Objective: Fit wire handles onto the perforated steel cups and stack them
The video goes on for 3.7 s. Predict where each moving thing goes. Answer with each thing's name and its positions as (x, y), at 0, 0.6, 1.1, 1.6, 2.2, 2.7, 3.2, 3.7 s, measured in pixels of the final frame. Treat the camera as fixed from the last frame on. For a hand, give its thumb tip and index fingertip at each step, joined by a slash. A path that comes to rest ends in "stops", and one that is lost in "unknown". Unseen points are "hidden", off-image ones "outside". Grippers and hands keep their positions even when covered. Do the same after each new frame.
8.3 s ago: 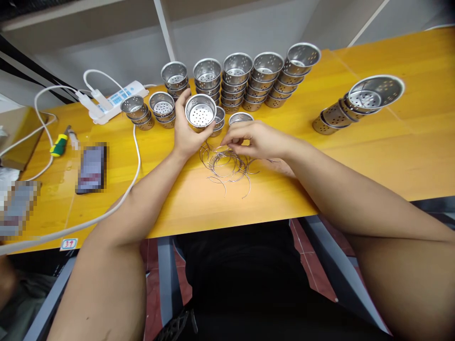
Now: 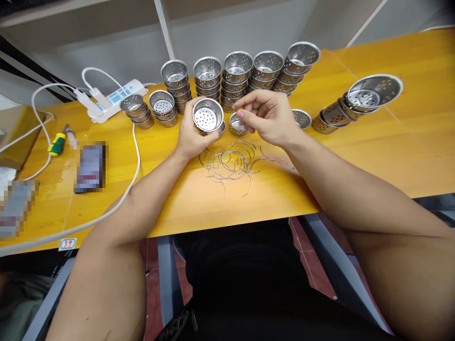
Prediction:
perforated steel cup: (208, 117) (215, 118) (217, 121) (218, 121) (215, 121) (215, 118) (215, 117) (210, 110)
curved wire handle: (234, 111) (231, 104) (231, 110) (231, 112) (227, 119) (225, 117) (226, 117) hidden
left hand: (220, 136)/(204, 99) (224, 136)/(211, 100) (230, 141)/(216, 103) (231, 146)/(218, 105) (224, 142)/(218, 109) (227, 136)/(218, 104) (226, 136)/(217, 103) (220, 129)/(209, 97)
right hand: (232, 116)/(232, 111) (226, 110)/(225, 107) (221, 116)/(225, 115) (220, 115)/(224, 116) (220, 119)/(219, 118) (213, 125)/(228, 119) (210, 129)/(224, 122) (215, 126)/(214, 107)

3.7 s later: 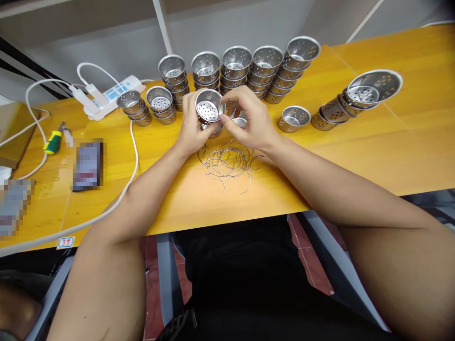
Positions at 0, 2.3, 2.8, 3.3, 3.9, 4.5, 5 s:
perforated steel cup: (209, 106) (303, 109) stops
perforated steel cup: (215, 130) (211, 114) (209, 117) (207, 109) (205, 111) (214, 119) (224, 126)
curved wire handle: hidden hidden hidden (222, 153) (230, 142) (241, 126) (230, 116)
left hand: (218, 126)/(208, 93) (221, 134)/(209, 101) (223, 132)/(210, 104) (216, 127)/(202, 96) (212, 129)/(199, 98) (219, 139)/(211, 104) (231, 156)/(224, 111)
right hand: (213, 123)/(213, 103) (237, 156)/(238, 146) (229, 144)/(227, 149) (224, 149)/(224, 155) (233, 140)/(229, 142) (228, 113)/(230, 112) (219, 115)/(224, 116)

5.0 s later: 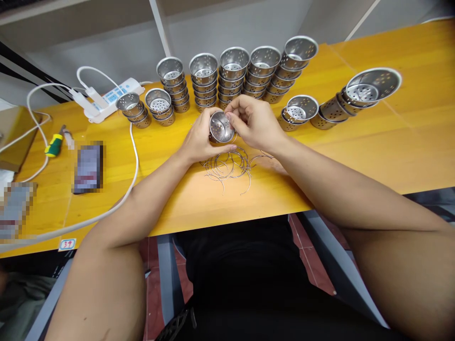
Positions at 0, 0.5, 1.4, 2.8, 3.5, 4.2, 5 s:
perforated steel cup: (221, 128) (219, 129) (216, 126) (211, 118) (216, 121) (309, 99) (310, 100)
left hand: (230, 157)/(222, 112) (229, 146)/(222, 117) (229, 145)/(222, 115) (222, 140)/(208, 101) (224, 144)/(213, 102) (218, 133)/(215, 107) (217, 135)/(214, 107)
right hand: (217, 116)/(222, 117) (223, 123)/(225, 123) (221, 133)/(230, 125) (220, 129)/(212, 126) (212, 144)/(208, 115) (288, 109)/(303, 91) (230, 135)/(228, 102)

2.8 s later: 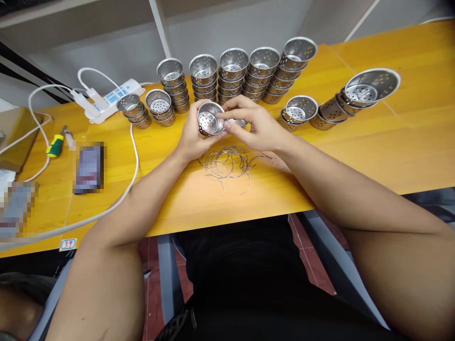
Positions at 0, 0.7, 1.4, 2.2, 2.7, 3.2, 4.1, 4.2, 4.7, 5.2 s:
perforated steel cup: (210, 118) (216, 121) (308, 99) stops
perforated steel cup: (240, 123) (240, 123) (240, 123) (236, 120) (215, 118) (207, 115) (213, 119) (211, 117) (207, 113) (207, 118)
curved wire handle: hidden hidden hidden hidden hidden hidden hidden (222, 150) (226, 143) (236, 121)
pile of curved wires: (226, 163) (226, 163) (226, 163) (226, 163) (226, 163) (226, 163) (210, 161) stops
left hand: (222, 140)/(208, 101) (224, 144)/(213, 103) (218, 134)/(215, 107) (217, 136)/(214, 108) (221, 134)/(207, 96) (213, 127)/(200, 101) (219, 135)/(208, 107) (218, 134)/(206, 105) (216, 130)/(200, 99) (222, 134)/(208, 105)
right hand: (220, 130)/(212, 126) (212, 144)/(208, 115) (287, 109)/(303, 91) (230, 135)/(228, 102) (229, 142)/(226, 114) (260, 166)/(260, 155) (224, 149)/(225, 152) (225, 148)/(226, 150) (222, 137)/(227, 132) (230, 109)/(235, 111)

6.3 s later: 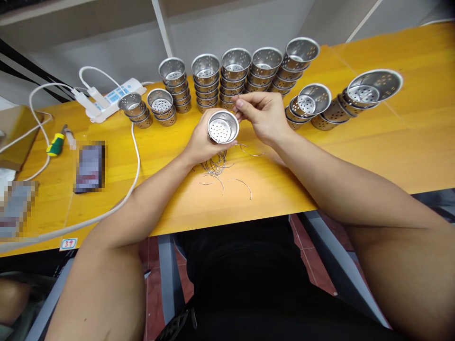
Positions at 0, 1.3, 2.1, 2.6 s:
curved wire handle: (235, 112) (231, 115) (229, 122) (227, 123)
right hand: (233, 101)/(230, 102) (220, 116)/(227, 116) (225, 132)/(233, 123) (222, 137)/(228, 121)

